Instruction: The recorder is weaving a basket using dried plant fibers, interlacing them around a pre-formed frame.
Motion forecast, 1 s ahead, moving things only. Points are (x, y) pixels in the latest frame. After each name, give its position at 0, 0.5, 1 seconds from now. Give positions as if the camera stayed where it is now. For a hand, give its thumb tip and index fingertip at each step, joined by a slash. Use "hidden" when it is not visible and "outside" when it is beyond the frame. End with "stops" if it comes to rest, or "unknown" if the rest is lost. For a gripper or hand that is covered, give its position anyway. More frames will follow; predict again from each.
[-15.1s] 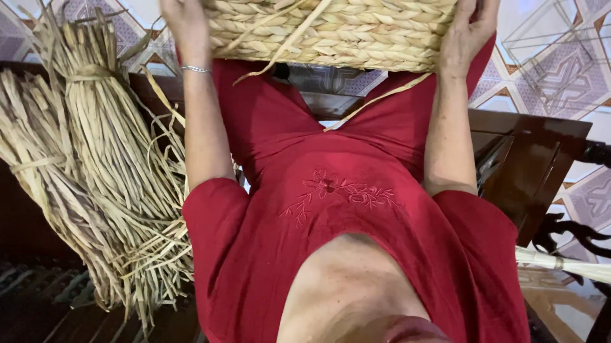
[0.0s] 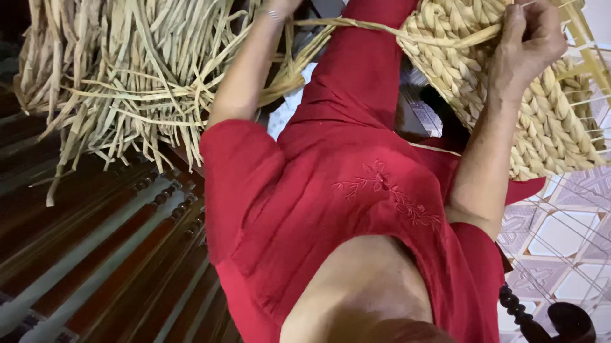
woven fiber basket on frame: (496, 86) (512, 79) (534, 88)
long twisted dried fiber strand: (393, 32) (383, 33) (380, 43)
right hand: (519, 8)/(514, 8) (515, 6)/outside (508, 1)/(510, 15)

